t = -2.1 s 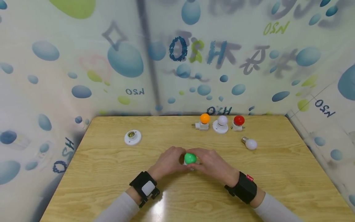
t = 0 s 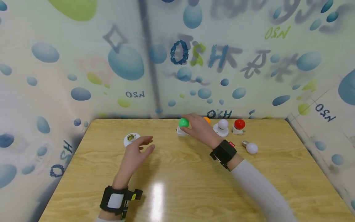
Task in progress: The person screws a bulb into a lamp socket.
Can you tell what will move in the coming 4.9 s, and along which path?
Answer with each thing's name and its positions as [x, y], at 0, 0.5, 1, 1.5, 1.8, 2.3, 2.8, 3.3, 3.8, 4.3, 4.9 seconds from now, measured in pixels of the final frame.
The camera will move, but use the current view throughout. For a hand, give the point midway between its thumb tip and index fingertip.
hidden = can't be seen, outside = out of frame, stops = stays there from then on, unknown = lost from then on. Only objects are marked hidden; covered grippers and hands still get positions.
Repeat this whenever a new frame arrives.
round white lamp socket: [131, 139] [131, 139] [131, 139] [131, 139] [131, 139] [133, 140] [133, 140] [134, 139] [156, 144] [176, 157] [184, 165]
right hand: [179, 122] [173, 122] [173, 123] [178, 123] [190, 127] [209, 134] [221, 135] [226, 136] [228, 137] stops

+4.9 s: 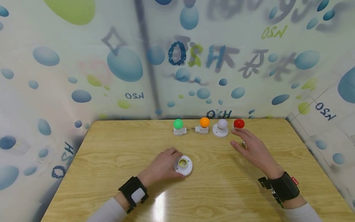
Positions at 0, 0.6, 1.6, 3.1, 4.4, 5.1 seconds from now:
round white lamp socket: [183, 165] [185, 168] [183, 168] [188, 170] stops
white light bulb: [245, 144] [245, 144] [250, 146] [211, 147] [187, 164] [186, 165]
left hand: [180, 166] [182, 169] [171, 162] [182, 171] stops
right hand: [229, 138] [231, 138] [246, 144] [210, 148] [185, 168] [182, 170]

